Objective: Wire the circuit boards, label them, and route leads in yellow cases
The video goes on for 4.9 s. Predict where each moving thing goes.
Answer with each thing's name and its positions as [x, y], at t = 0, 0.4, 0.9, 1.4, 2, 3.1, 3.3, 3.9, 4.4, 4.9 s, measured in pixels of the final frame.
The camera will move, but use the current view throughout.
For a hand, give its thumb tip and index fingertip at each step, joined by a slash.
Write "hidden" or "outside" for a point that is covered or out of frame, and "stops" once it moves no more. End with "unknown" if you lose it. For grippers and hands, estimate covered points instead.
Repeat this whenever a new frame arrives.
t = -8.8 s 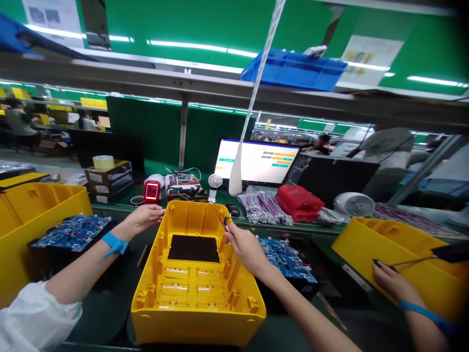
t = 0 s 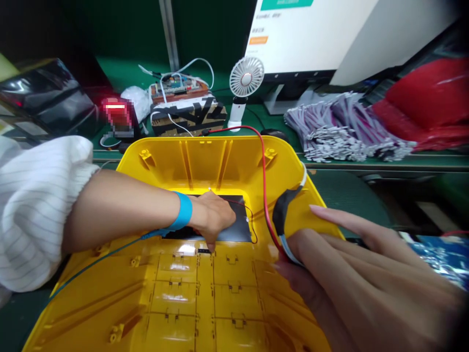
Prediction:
yellow plastic case: [202, 259] [202, 259] [202, 259] [202, 259] outside hidden hidden hidden hidden hidden
yellow plastic case: hidden hidden outside outside outside outside outside outside outside [20, 270]
blue circuit board on black base: [443, 259] [443, 259] [443, 259] [443, 259] outside hidden hidden hidden hidden hidden
blue circuit board on black base: hidden hidden outside outside outside outside outside outside [70, 278] [199, 245]
red and white test leads: [278, 225] [277, 221] [278, 210] [288, 219] [328, 215] [277, 295] [243, 293] [217, 293] [295, 330] hidden
dark green pallet tray: hidden hidden hidden outside outside outside outside outside outside [181, 342]
left hand: [210, 250]/[220, 229] [204, 250]/[219, 231] [187, 273]/[189, 249] outside/[139, 343] outside outside/[256, 344] outside/[125, 299] outside/[81, 323] outside/[173, 335] [247, 340]/[252, 318]
right hand: [294, 264]/[302, 283] [290, 254]/[290, 278] [272, 239]/[279, 253] [282, 243]/[288, 267] [323, 242]/[352, 276] unknown

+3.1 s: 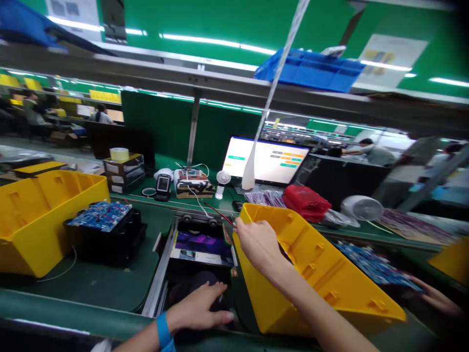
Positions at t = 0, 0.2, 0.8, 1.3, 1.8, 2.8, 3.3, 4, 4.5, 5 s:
yellow plastic case: [304, 274] [318, 233] stops
yellow plastic case: [44, 217] [44, 217] [39, 219] [82, 232] [120, 241] [132, 245] stops
blue circuit board on black base: [374, 269] [355, 254] [355, 254] [355, 254] hidden hidden hidden hidden hidden hidden
blue circuit board on black base: [103, 225] [103, 225] [117, 227] [162, 236] [205, 243] [217, 240] stops
red and white test leads: [229, 221] [224, 234] [219, 225] [232, 229] [234, 218] [205, 211] [204, 210] [204, 211] stops
dark green pallet tray: [95, 279] [96, 280] [109, 283] [157, 293] [193, 297] [219, 289] stops
left hand: [233, 326]/[229, 288] [163, 299]/[160, 276] [128, 309]/[133, 287] [188, 334]/[186, 299] [226, 319]/[230, 313] [207, 260]/[214, 242] [207, 258]/[214, 241] [209, 259]/[214, 241] [208, 257]/[214, 241] [205, 258]/[213, 242]
right hand: [239, 230]/[241, 232] [241, 248]/[236, 247] [220, 233]/[220, 240] [235, 235]/[231, 241] [236, 222]/[233, 228] [201, 209]/[205, 213] [200, 209]/[205, 213] [200, 209]/[205, 213] [200, 212]/[205, 215] [202, 219]/[204, 221]

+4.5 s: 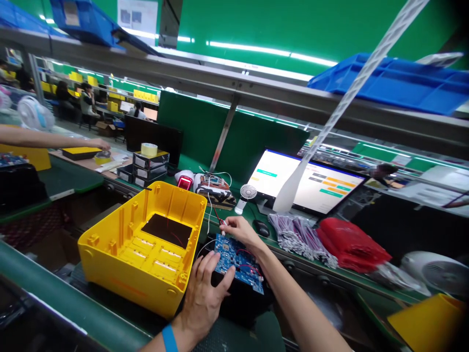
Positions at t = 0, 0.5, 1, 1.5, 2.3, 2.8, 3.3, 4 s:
red and white test leads: [222, 226] [227, 230] [224, 241] [223, 242] [224, 229] stops
long white label strip: [341, 106] hidden hidden hidden [359, 88] [440, 36] [399, 85] [377, 107]
small QR code label: hidden hidden hidden hidden hidden hidden [310, 166] [310, 177]
left hand: [224, 283]/[236, 268] [220, 284]/[235, 269] [222, 283]/[235, 270] [221, 284]/[233, 272] [221, 267]/[223, 260] [324, 185]/[316, 160] [314, 159]/[300, 163] [315, 180]/[312, 182]
right hand: [221, 226]/[225, 231] [227, 238]/[228, 241] [225, 262]/[224, 267] [222, 266]/[228, 275] [302, 166]/[308, 164] [315, 175]/[311, 165] [319, 174]/[317, 164] [306, 181]/[302, 176]

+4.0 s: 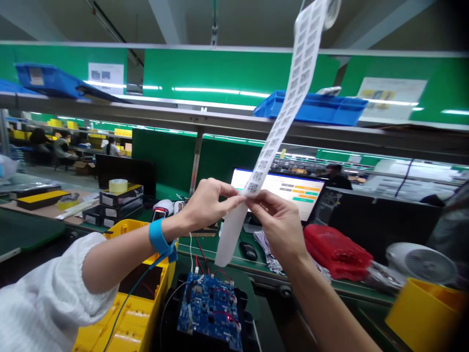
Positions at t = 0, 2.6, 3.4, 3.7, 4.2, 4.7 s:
long white label strip: [278, 132] [256, 152] stops
small QR code label: [247, 197] [195, 275] [212, 281] [240, 341] outside outside
left hand: [249, 199]/[251, 200] [195, 271]/[193, 276] [199, 289]/[207, 280] outside/[200, 264] [181, 338]/[200, 269] [181, 338]/[199, 269]
right hand: [245, 201]/[243, 196] [245, 248]/[250, 243] [219, 279]/[221, 287] [243, 339]/[246, 349] outside outside

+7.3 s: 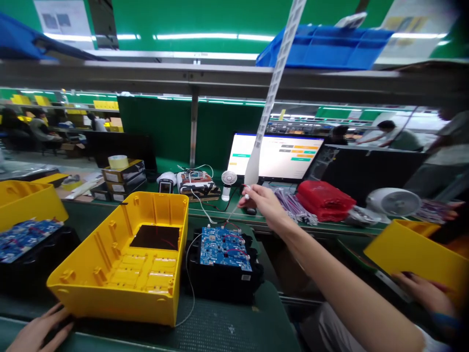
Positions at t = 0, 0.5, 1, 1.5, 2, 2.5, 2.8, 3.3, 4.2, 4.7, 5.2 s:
yellow plastic case: hidden [190, 265] [211, 266] [208, 268] stops
blue circuit board on black base: hidden [280, 261] [309, 263] [303, 262] stops
red and white test leads: [244, 198] [252, 193] [235, 210] [231, 216] [231, 215] [231, 216] [231, 218] [230, 220] [232, 239] stops
small black connector: [124, 203] [124, 203] [124, 203] [177, 208] [168, 212] [182, 218] [202, 228] hidden hidden hidden hidden
right hand: [242, 187]/[245, 194] [252, 179]/[254, 188] [236, 214]/[239, 222] [230, 228]/[231, 236] [230, 228]/[231, 236] [230, 228]/[231, 236] [229, 228]/[231, 236] [232, 231]/[233, 237] [238, 245]/[235, 256] [236, 243]/[238, 253] [235, 245]/[239, 254]

